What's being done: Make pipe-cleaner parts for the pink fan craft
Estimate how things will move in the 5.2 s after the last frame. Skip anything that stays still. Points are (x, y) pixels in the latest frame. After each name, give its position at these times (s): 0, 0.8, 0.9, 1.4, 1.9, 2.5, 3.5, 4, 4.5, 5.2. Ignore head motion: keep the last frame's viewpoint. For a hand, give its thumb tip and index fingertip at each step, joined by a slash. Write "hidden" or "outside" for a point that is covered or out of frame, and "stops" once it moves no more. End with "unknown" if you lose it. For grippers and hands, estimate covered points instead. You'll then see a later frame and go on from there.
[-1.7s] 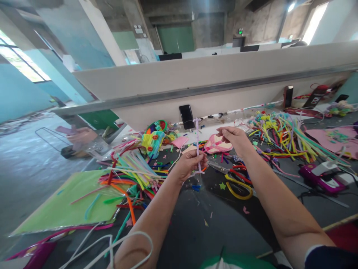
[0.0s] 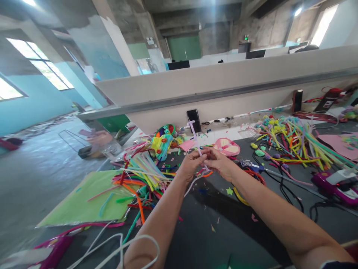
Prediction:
lilac pipe cleaner with thin wire: (200, 152) (192, 165) (193, 165) (194, 164) (191, 171) (197, 177) (191, 172) (200, 159) (199, 158) (205, 151)
left hand: (208, 156)/(209, 152) (163, 144)/(166, 142) (165, 144)/(167, 143) (166, 146)/(169, 145) (172, 146)/(175, 144) (177, 150)/(180, 144) (168, 145)/(170, 140) (165, 141)/(168, 141) (171, 145)/(173, 143) (199, 151)/(199, 154)
right hand: (203, 162)/(202, 151) (199, 171)/(197, 166) (199, 170)/(197, 166) (199, 171)/(198, 167) (196, 175)/(194, 171) (201, 162)/(199, 159) (197, 178)/(194, 179) (203, 165)/(200, 164) (202, 164)/(199, 162) (205, 158)/(203, 157)

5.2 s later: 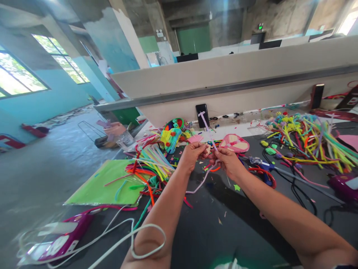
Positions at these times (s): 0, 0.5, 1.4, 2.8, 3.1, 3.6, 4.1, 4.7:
lilac pipe cleaner with thin wire: (214, 146) (215, 146) (208, 154) (217, 148) stops
left hand: (208, 145)/(208, 148) (209, 144)/(210, 148) (211, 148)/(211, 147) (212, 145)/(214, 144) (214, 147)/(215, 146) (207, 143)/(210, 143) (207, 143)/(207, 138) (205, 142)/(203, 135)
right hand: (214, 152)/(212, 152) (215, 152)/(213, 151) (216, 152)/(207, 156) (226, 146)/(214, 147) (224, 148)/(214, 148) (226, 147)/(215, 148) (225, 149)/(213, 150) (224, 150)/(213, 150)

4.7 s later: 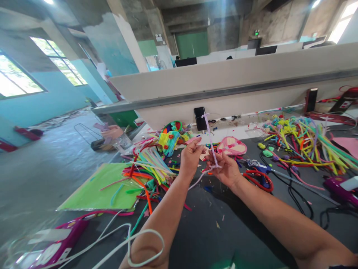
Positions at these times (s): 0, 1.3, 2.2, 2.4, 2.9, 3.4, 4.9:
lilac pipe cleaner with thin wire: (214, 153) (205, 149) (214, 155) (214, 156) (215, 156) (210, 154) (204, 149)
left hand: (203, 145)/(201, 137) (213, 152)/(213, 151) (220, 156)/(222, 154) (220, 157)/(223, 155) (222, 159)/(224, 157) (216, 155)/(218, 153) (211, 152)/(212, 149)
right hand: (222, 153)/(211, 153) (222, 148)/(221, 149) (227, 148)/(225, 145) (227, 149)/(226, 146) (225, 149)/(226, 146) (228, 144)/(224, 143) (223, 146)/(222, 144)

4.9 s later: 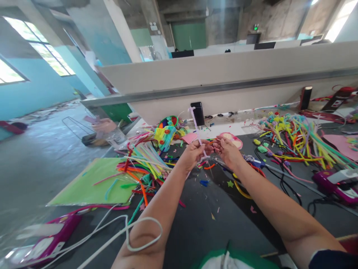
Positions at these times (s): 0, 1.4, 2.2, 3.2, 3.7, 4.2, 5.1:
lilac pipe cleaner with thin wire: (201, 144) (206, 158) (207, 157) (205, 161) (204, 163) (208, 166) (214, 167)
left hand: (207, 147)/(209, 144) (202, 159)/(203, 156) (202, 160)/(202, 159) (206, 162)/(206, 164) (203, 160)/(204, 161) (209, 164)/(209, 166) (203, 159)/(205, 162)
right hand: (220, 141)/(218, 139) (211, 168)/(209, 164) (212, 168)/(210, 164) (210, 172)/(207, 169) (210, 173)/(206, 171) (211, 171)/(209, 169) (212, 173)/(211, 168)

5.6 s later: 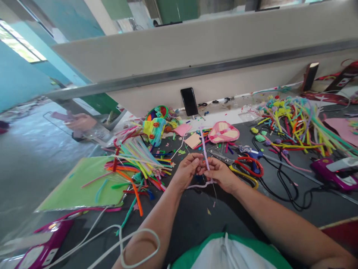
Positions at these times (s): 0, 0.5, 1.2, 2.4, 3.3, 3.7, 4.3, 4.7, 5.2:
lilac pipe cleaner with thin wire: (208, 164) (199, 170) (200, 169) (204, 168) (204, 168) (204, 169) (208, 164) (204, 167) (197, 165)
left hand: (200, 160)/(203, 158) (195, 158)/(196, 163) (191, 160)/(197, 157) (193, 164)/(193, 163) (190, 161)/(191, 158) (184, 156)/(186, 159) (193, 158)/(198, 156) (197, 160)/(199, 163) (189, 157)/(192, 159)
right hand: (204, 174)/(204, 166) (218, 155)/(198, 167) (213, 159)/(194, 172) (216, 158)/(197, 169) (216, 158)/(196, 168) (215, 159)/(196, 169) (219, 153)/(200, 162) (216, 155)/(203, 165) (203, 172)/(202, 171)

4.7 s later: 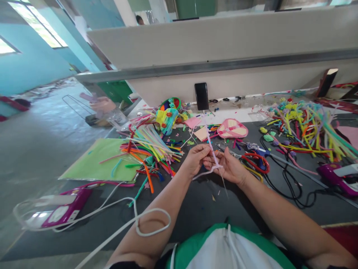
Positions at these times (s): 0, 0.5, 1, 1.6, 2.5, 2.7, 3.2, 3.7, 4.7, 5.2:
lilac pipe cleaner with thin wire: (214, 155) (207, 153) (217, 146) (214, 148) (218, 146) (216, 146) (212, 150) (195, 140) (202, 144) (196, 142)
left hand: (209, 148)/(210, 152) (202, 145)/(204, 147) (215, 154)/(213, 153) (215, 156)/(210, 157) (213, 153)/(214, 155) (213, 155)/(216, 153) (218, 155)/(217, 154) (201, 141)/(198, 141) (208, 147)/(207, 147) (202, 144)/(200, 143)
right hand: (226, 146)/(213, 154) (213, 161)/(211, 160) (220, 154)/(219, 155) (218, 157)/(218, 160) (221, 153)/(220, 156) (222, 154)/(220, 157) (219, 157)/(216, 161) (233, 145)/(213, 153) (216, 163)/(209, 160) (225, 184)/(201, 181)

